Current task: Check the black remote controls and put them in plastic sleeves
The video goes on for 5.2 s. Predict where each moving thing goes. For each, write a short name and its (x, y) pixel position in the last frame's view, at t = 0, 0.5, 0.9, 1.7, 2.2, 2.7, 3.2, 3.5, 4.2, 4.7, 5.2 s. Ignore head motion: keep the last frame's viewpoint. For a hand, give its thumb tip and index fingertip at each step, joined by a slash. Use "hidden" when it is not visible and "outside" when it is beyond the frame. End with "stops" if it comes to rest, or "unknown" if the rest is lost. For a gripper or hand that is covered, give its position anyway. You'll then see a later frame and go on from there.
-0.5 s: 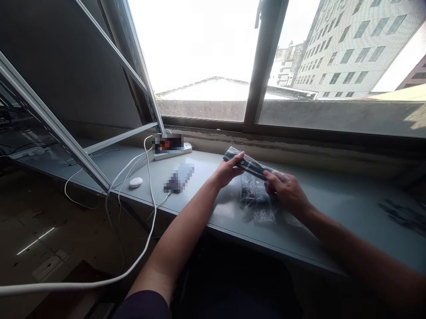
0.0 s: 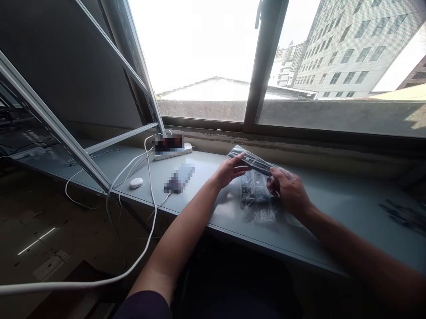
left hand: (244, 154)/(247, 159) (245, 156)/(246, 159) (246, 156)/(246, 159) (245, 155)/(244, 157) (244, 157)/(245, 158) (244, 159)/(243, 160) (242, 155)/(240, 154) (251, 160)/(251, 155) (251, 157)/(255, 160) (249, 156)/(248, 157) (245, 153)/(247, 151)

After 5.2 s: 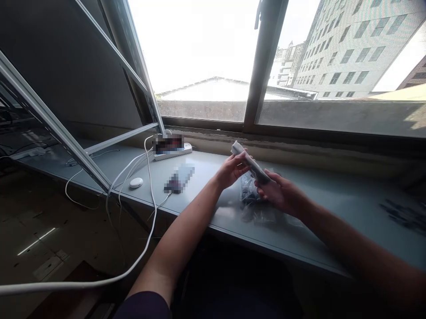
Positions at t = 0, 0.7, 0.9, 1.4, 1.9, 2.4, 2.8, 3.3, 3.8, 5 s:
black remote control in clear plastic sleeve: (252, 165) (248, 166) (251, 164) (252, 161) (252, 159) (252, 162) (249, 164) (241, 170) (233, 178) (236, 186)
left hand: (245, 154)/(247, 151) (244, 156)/(246, 152) (247, 157)/(249, 156) (247, 157)/(245, 157) (245, 159)/(247, 152) (243, 154)/(247, 151) (244, 157)/(241, 149) (236, 157)/(238, 156) (241, 168)/(229, 154) (246, 173)/(245, 166)
right hand: (263, 170)/(256, 176) (262, 172)/(258, 175) (264, 171)/(261, 174) (267, 169)/(258, 171) (268, 170)/(256, 172) (266, 170)/(263, 169) (261, 175)/(261, 169) (261, 174)/(259, 176) (254, 185)/(253, 186) (254, 190)/(252, 192)

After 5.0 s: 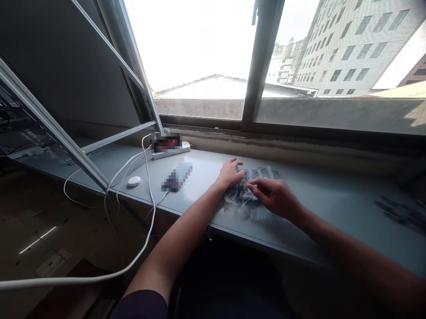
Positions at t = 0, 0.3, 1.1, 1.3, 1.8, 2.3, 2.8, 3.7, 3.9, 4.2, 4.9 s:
black remote control: (276, 175) (276, 175) (276, 175) (276, 175) (280, 181) (282, 184) (289, 169) (261, 190) (260, 190) (259, 188) (257, 186)
clear plastic sleeve: (277, 175) (277, 175) (277, 175) (277, 175) (282, 187) (284, 193) (291, 175) (267, 200) (265, 199) (262, 194) (259, 189)
right hand: (250, 188)/(249, 190) (252, 187)/(249, 187) (243, 201)/(238, 184) (242, 199)/(237, 183) (256, 182)/(256, 175) (271, 178)/(277, 171) (284, 166)/(285, 168) (252, 184)/(254, 191) (251, 184)/(253, 190) (251, 183)/(253, 192) (250, 183)/(251, 193)

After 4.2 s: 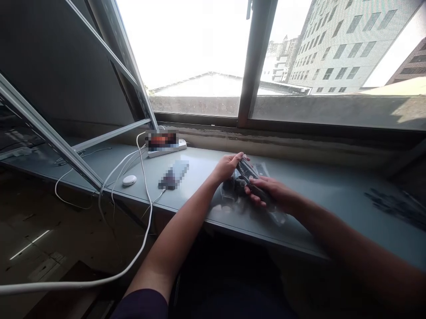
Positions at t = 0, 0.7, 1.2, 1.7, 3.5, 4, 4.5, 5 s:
clear plastic sleeve: (259, 187) (255, 182) (254, 179) (253, 176) (250, 168) (248, 165) (246, 162) (245, 162)

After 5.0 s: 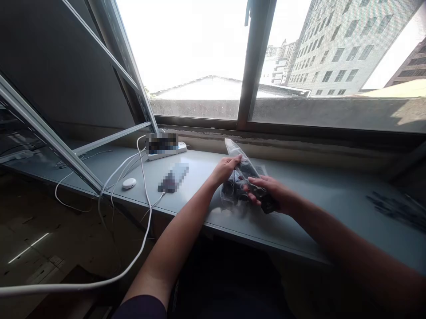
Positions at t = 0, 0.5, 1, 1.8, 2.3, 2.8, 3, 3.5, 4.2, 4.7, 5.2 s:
black remote control: (257, 186) (260, 189) (263, 190) (266, 187) (266, 187) (264, 190) (264, 190) (263, 194) (263, 191) (266, 188) (272, 186)
clear plastic sleeve: (244, 166) (243, 164) (241, 160) (224, 153) (233, 156) (227, 160) (227, 161) (225, 167) (225, 164) (232, 159) (232, 156)
left hand: (244, 154)/(244, 168) (248, 159)/(247, 174) (249, 160)/(252, 171) (220, 146)/(227, 148) (240, 151)/(246, 156) (216, 149)/(220, 150) (216, 148)/(220, 149) (207, 149)/(214, 147) (202, 151)/(213, 144) (224, 153)/(226, 153) (227, 155)/(230, 146)
right hand: (246, 179)/(248, 186) (246, 179)/(248, 187) (245, 179)/(248, 186) (252, 173)/(246, 176) (253, 173)/(244, 171) (248, 179)/(241, 178) (248, 180)/(241, 180) (247, 186)/(240, 187) (249, 180)/(240, 181) (253, 174)/(243, 175) (265, 165)/(248, 167)

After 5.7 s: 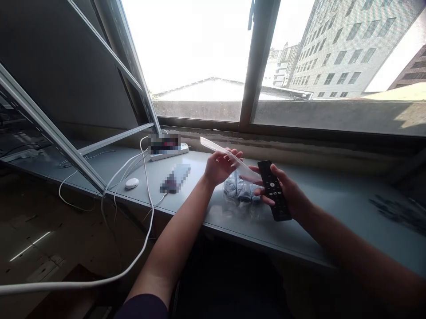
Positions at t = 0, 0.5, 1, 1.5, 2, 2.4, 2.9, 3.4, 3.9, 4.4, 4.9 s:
black remote control: (274, 191) (275, 191) (278, 188) (277, 186) (273, 190) (272, 189) (272, 190) (269, 186) (268, 181) (268, 181) (261, 185)
clear plastic sleeve: (231, 158) (233, 156) (235, 158) (241, 161) (223, 169) (215, 182) (215, 185) (215, 181) (202, 174) stops
left hand: (227, 153)/(228, 152) (227, 152)/(227, 149) (230, 154)/(229, 153) (218, 144)/(232, 148) (219, 157)/(216, 148) (216, 167)/(214, 165) (222, 171)/(225, 166) (226, 171)/(223, 173) (212, 172)/(214, 169) (213, 170)/(213, 168) (258, 167)/(258, 159)
right hand: (269, 164)/(249, 168) (269, 164)/(251, 174) (275, 162)/(256, 166) (272, 164)/(258, 168) (263, 168)/(251, 174) (273, 164)/(253, 173) (267, 168)/(252, 171) (267, 171)/(255, 167) (266, 168)/(263, 169) (267, 168)/(261, 169) (256, 173)/(253, 167)

